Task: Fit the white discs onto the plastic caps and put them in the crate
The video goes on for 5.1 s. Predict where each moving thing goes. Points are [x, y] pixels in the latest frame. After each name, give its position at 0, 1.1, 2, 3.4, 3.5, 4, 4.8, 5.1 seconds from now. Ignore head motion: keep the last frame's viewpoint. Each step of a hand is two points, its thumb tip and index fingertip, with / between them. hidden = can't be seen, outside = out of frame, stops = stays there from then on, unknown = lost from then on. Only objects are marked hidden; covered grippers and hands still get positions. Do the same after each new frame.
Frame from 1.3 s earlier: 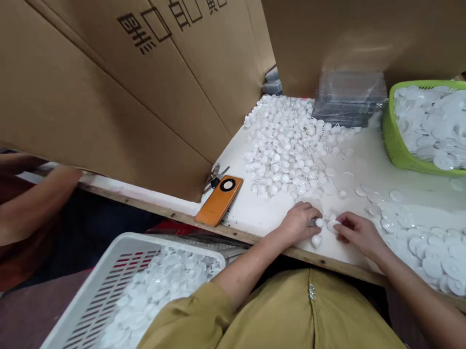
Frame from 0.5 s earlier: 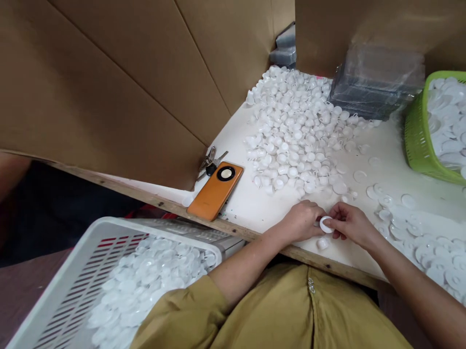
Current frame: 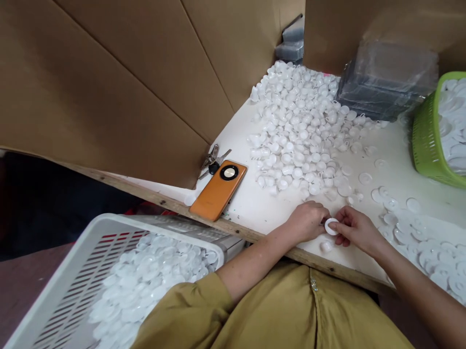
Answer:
small white plastic cap: [326, 246] [326, 246] [326, 246] [341, 229] hidden hidden hidden hidden
white plastic disc: hidden hidden hidden [359, 234] [348, 231] [342, 231] hidden hidden
white plastic disc: hidden hidden hidden hidden hidden hidden [387, 203] [383, 222]
left hand: [331, 229]/[327, 225] [328, 232]/[324, 219] [294, 231]/[286, 235] [339, 235]/[342, 228] [342, 236]/[340, 231] [343, 238]/[337, 228] [226, 244]/[227, 237] [316, 216]/[322, 204]
right hand: [328, 223]/[337, 223] [327, 222]/[332, 217] [388, 216]/[382, 210] [365, 229]/[363, 233] [350, 229]/[354, 233] [338, 227]/[347, 229] [385, 205]/[393, 205] [378, 222]/[377, 220]

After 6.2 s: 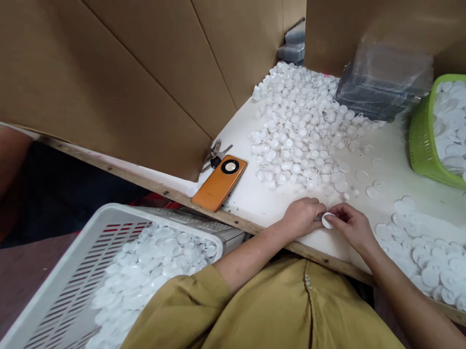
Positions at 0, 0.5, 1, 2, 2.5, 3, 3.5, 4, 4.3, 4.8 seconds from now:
small white plastic cap: hidden hidden hidden hidden hidden hidden [333, 213] [331, 219] [331, 218] [331, 223]
white plastic disc: hidden hidden hidden hidden hidden hidden hidden [344, 190] [347, 198] [353, 215]
left hand: [328, 224]/[322, 218] [327, 222]/[318, 219] [326, 225]/[319, 221] [327, 234]/[323, 221] [331, 230]/[324, 216] unknown
right hand: [326, 216]/[329, 216] [323, 215]/[330, 217] [326, 218]/[333, 219] [323, 219]/[333, 219] [323, 218]/[331, 218] [348, 202]/[347, 198] [338, 198]/[338, 199] [354, 192]/[349, 187] [350, 198]/[345, 194] [350, 212]/[355, 213]

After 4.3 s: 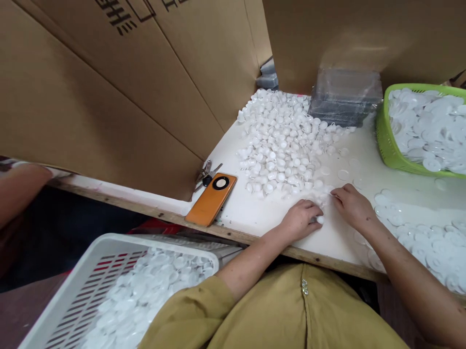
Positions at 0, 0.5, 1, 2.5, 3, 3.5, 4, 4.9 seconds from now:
white plastic disc: [331, 198] [337, 212] [321, 226] [329, 226] [329, 228] [324, 227] [323, 225] hidden
white plastic disc: hidden hidden [339, 202] [339, 202] [339, 202] [339, 202] [339, 202] [352, 198]
left hand: [319, 225]/[322, 217] [320, 228]/[323, 221] [325, 228]/[321, 224] [329, 236]/[324, 221] [331, 239]/[329, 225] [329, 236]/[323, 225] [329, 234]/[324, 222] [248, 226]/[246, 224]
right hand: [334, 197]/[330, 195] [334, 210]/[340, 211] [321, 223]/[328, 225] [324, 224]/[335, 226] [326, 223]/[334, 226] [322, 224]/[331, 226] [322, 226]/[329, 222] [354, 197]/[352, 196]

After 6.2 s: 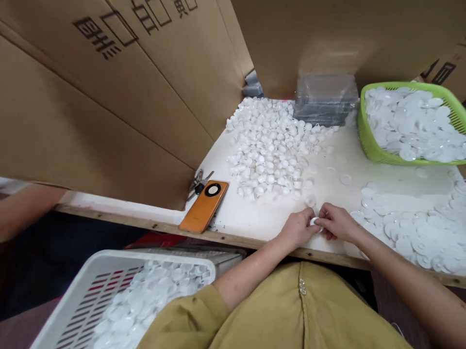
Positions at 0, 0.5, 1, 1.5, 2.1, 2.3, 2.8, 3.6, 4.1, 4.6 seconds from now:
white plastic disc: hidden hidden [349, 200] [339, 209] [305, 218] [303, 219] [303, 215] hidden hidden hidden
white plastic disc: hidden hidden hidden hidden hidden hidden hidden [327, 213] [327, 212] [309, 216]
left hand: [318, 229]/[315, 224] [179, 273]/[179, 267] [312, 208]/[313, 203] [304, 221]/[311, 212] [309, 224]/[304, 220] [308, 227]/[305, 220] [307, 224]/[301, 215] [230, 230]/[229, 228] [303, 205]/[305, 200] [310, 222]/[306, 215]
right hand: [314, 221]/[319, 221] [346, 179]/[345, 182] [351, 196]/[350, 198] [336, 207]/[338, 210] [301, 216]/[306, 216] [299, 215]/[307, 212] [302, 217]/[307, 211] [359, 190]/[365, 188] [329, 218]/[329, 220] [306, 214]/[310, 214]

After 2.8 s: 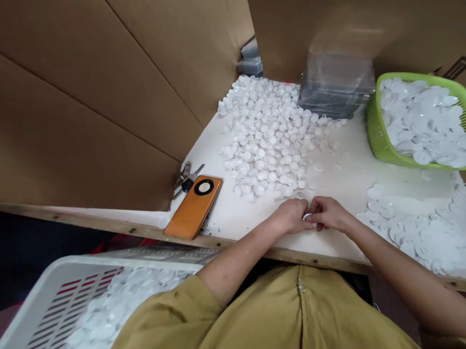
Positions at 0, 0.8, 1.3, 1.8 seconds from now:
white plastic disc: hidden [330, 215] [331, 213] [311, 217]
left hand: [312, 228]/[305, 217] [230, 238]/[228, 234] [309, 208]/[310, 202] [316, 226]/[311, 217]
right hand: [307, 220]/[313, 214] [365, 192]/[371, 190] [338, 223]/[336, 224] [313, 219]/[316, 217]

